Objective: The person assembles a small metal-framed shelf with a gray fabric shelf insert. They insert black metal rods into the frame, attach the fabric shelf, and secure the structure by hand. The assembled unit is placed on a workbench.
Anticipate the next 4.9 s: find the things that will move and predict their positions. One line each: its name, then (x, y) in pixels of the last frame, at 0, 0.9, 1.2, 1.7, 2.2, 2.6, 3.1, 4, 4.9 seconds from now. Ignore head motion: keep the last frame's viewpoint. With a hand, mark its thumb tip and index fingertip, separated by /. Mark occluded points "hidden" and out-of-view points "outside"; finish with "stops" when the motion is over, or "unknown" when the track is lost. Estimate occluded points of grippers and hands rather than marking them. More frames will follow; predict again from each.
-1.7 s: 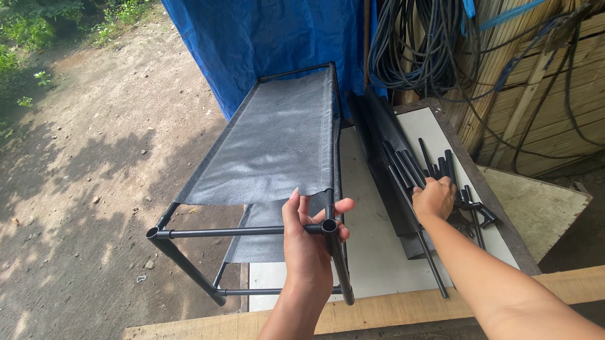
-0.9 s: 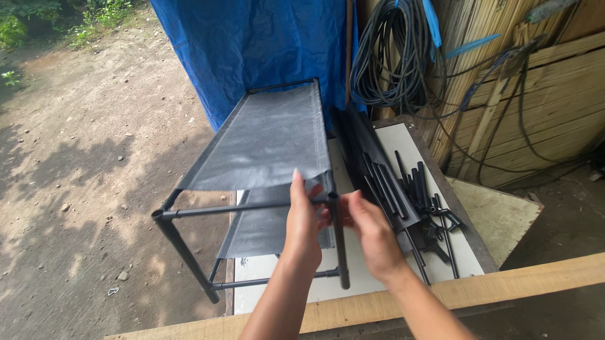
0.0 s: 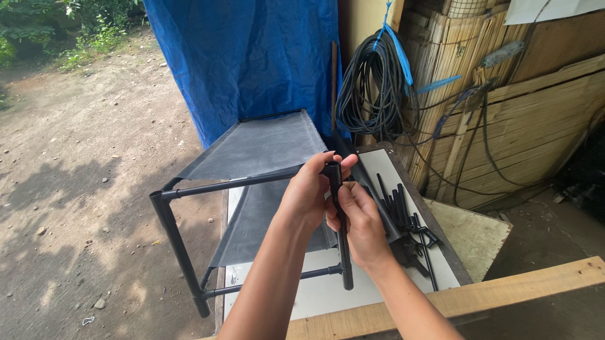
black-framed rack with gray fabric shelves: (260, 194) (277, 190) (296, 196) (297, 198) (295, 198) (289, 213) (277, 190) (275, 182) (282, 232)
short black metal rod: (248, 181) (276, 169) (315, 157) (309, 149) (311, 161) (311, 208) (317, 215) (317, 209) (296, 203)
black plastic corner connector: (161, 196) (189, 185) (231, 155) (230, 148) (233, 164) (242, 220) (243, 221) (229, 221) (247, 211)
black plastic corner connector: (332, 169) (360, 156) (390, 162) (388, 153) (385, 158) (379, 199) (382, 209) (383, 203) hidden
left hand: (329, 152)/(339, 160) (247, 185)/(240, 182) (208, 180)/(242, 185) (218, 177)/(246, 182) (221, 178)/(241, 183) (234, 206)/(253, 224) (243, 206)/(243, 230) (233, 205)/(223, 228) (247, 197)/(242, 217)
right hand: (345, 185)/(332, 189) (369, 170)/(353, 181) (402, 171)/(381, 184) (402, 162)/(384, 172) (399, 168)/(382, 178) (397, 191)/(388, 199) (246, 228)/(245, 222) (240, 220)/(244, 221) (254, 211)/(264, 225)

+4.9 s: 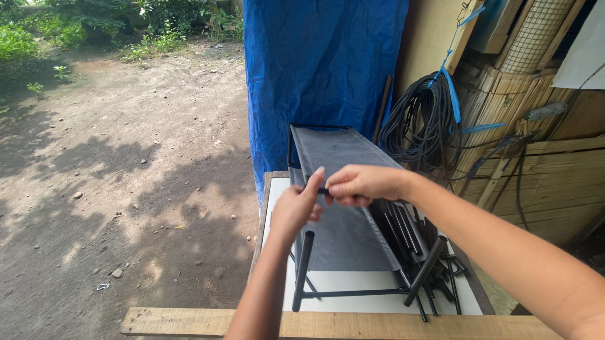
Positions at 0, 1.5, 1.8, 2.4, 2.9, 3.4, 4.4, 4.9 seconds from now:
black-framed rack with gray fabric shelves: (345, 212) (336, 216) (333, 214) (334, 207) (322, 199) (317, 198) (340, 187) (329, 195)
short black metal rod: (364, 189) (366, 197) (362, 198) (371, 198) (349, 182) (325, 176) (321, 237) (306, 207)
black plastic corner connector: (317, 191) hidden (298, 166) (297, 158) hidden hidden hidden (366, 234)
black plastic corner connector: hidden hidden hidden hidden hidden (379, 219) (381, 250) (366, 225)
left hand: (321, 178)/(309, 196) (298, 157)/(286, 163) (303, 158)/(302, 141) (311, 150)/(305, 152) (368, 226)/(357, 216) (361, 184)/(370, 196) (371, 235)/(396, 257) (359, 208)/(364, 225)
right hand: (328, 189)/(332, 203) (315, 184)/(312, 185) (314, 181)/(313, 187) (323, 176)/(320, 184) (303, 153)/(302, 156) (379, 173)/(378, 187) (383, 172)/(382, 177) (374, 182)/(372, 189)

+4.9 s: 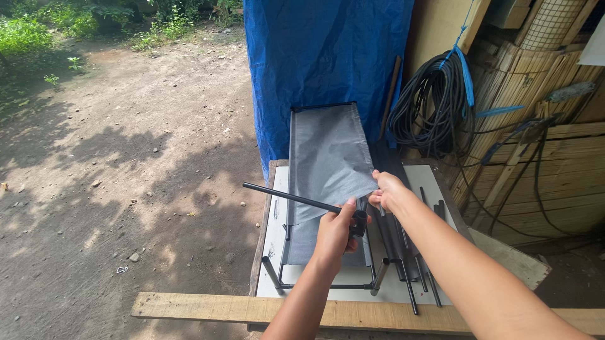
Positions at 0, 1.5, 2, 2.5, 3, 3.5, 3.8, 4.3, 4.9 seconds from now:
black-framed rack with gray fabric shelves: (329, 184) (336, 172) stops
short black metal rod: (298, 198) (362, 170) (365, 166) (365, 171) (358, 171) (355, 163) (352, 162) (359, 178) (395, 152)
black plastic corner connector: (359, 227) (390, 194) (383, 188) (381, 191) (378, 191) (376, 188) (372, 189) (359, 192) (373, 189)
black plastic corner connector: (359, 217) hidden (437, 190) (437, 195) (435, 191) (433, 197) (424, 205) hidden hidden
left hand: (352, 200)/(358, 217) (377, 156)/(384, 178) (373, 149)/(373, 173) (373, 150)/(373, 179) (368, 157)/(369, 175) (367, 144)/(365, 173) (362, 146)/(361, 173) (356, 160)/(351, 176) (377, 153)/(382, 173)
right hand: (375, 171)/(373, 178) (445, 175)/(435, 200) (452, 160)/(446, 163) (454, 166)/(439, 190) (429, 197)/(433, 183) (431, 176)/(405, 197) (414, 190)/(403, 196) (404, 201)/(400, 190) (402, 189)/(401, 201)

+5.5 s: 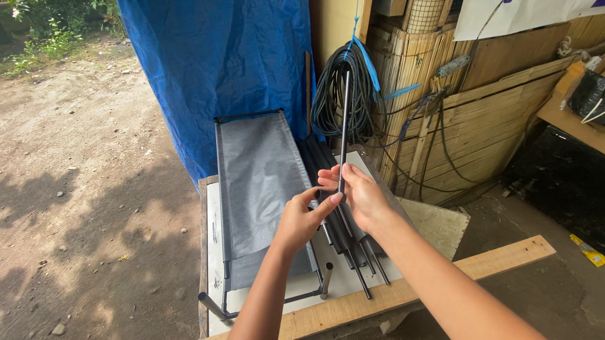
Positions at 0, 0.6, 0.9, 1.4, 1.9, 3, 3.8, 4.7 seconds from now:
short black metal rod: (345, 127) (346, 136) (339, 148) (334, 155) (330, 157) (286, 158) (315, 156) (297, 163)
black plastic corner connector: (310, 203) (315, 204) (326, 222) (311, 213) hidden (273, 196) (303, 204) (303, 200)
black plastic corner connector: (337, 196) (332, 204) (330, 207) hidden hidden hidden hidden hidden
left hand: (341, 199)/(335, 196) (332, 198)/(328, 209) (321, 197)/(336, 209) (323, 210)/(315, 208) (324, 204)/(327, 205) (276, 180)/(286, 182) (299, 184)/(309, 180) (283, 187)/(302, 179)
right hand: (348, 165)/(335, 172) (345, 140)/(338, 156) (338, 145)/(336, 156) (333, 162)/(328, 170) (333, 158)/(328, 170) (290, 188)/(300, 192) (304, 190)/(315, 192) (294, 193)/(300, 192)

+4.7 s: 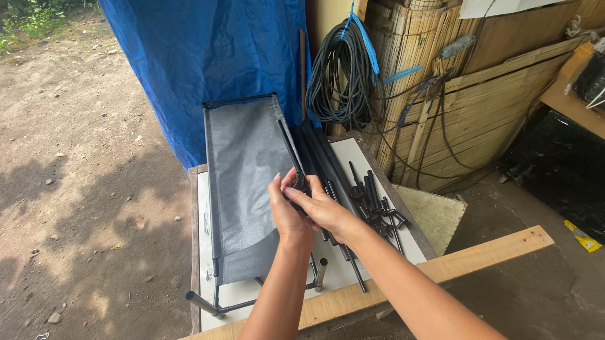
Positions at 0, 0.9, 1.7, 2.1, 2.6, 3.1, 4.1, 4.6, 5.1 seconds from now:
black-framed rack with gray fabric shelves: (251, 189) (251, 189) (251, 189) (251, 189) (251, 189) (256, 189) (234, 148) (245, 149) (232, 174)
short black metal rod: (292, 154) (360, 155) (346, 186) (345, 188) (348, 193) (347, 197) hidden hidden hidden
black plastic corner connector: (299, 194) (348, 176) hidden hidden hidden hidden hidden hidden hidden
left hand: (277, 180)/(298, 171) (312, 169)/(307, 165) (292, 177)/(303, 180) (292, 178)/(303, 180) (290, 183)/(292, 182) (211, 213)/(180, 215) (166, 191)/(177, 209) (139, 196)/(133, 209) (119, 210)/(98, 229)
right hand: (289, 187)/(296, 185) (343, 182)/(349, 172) (346, 209)/(355, 202) (344, 211)/(356, 200) (356, 213)/(360, 206) (355, 219)/(358, 208) (291, 193)/(284, 205) (354, 87)/(330, 105) (339, 88)/(358, 100)

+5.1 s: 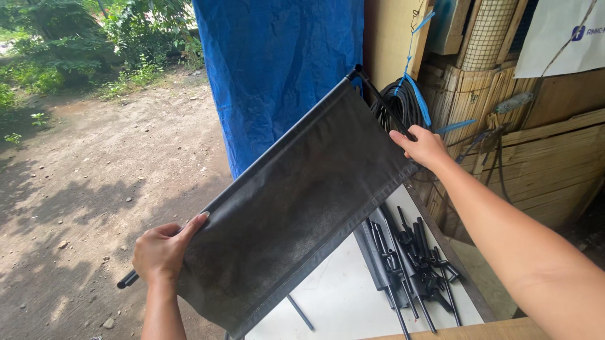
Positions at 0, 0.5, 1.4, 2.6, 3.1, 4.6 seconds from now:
black-framed rack with gray fabric shelves: (288, 203) (267, 172) (324, 195) (340, 247) (335, 248) (335, 234)
left hand: (205, 219)/(184, 233) (202, 180)/(159, 169) (309, 205)/(322, 229) (304, 204)/(314, 224) (301, 205)/(304, 222) (294, 221)/(315, 239)
right hand: (395, 135)/(412, 147) (418, 148)/(424, 176) (380, 209)/(361, 225) (312, 224)/(313, 215) (311, 215)/(310, 216) (316, 192)/(326, 186)

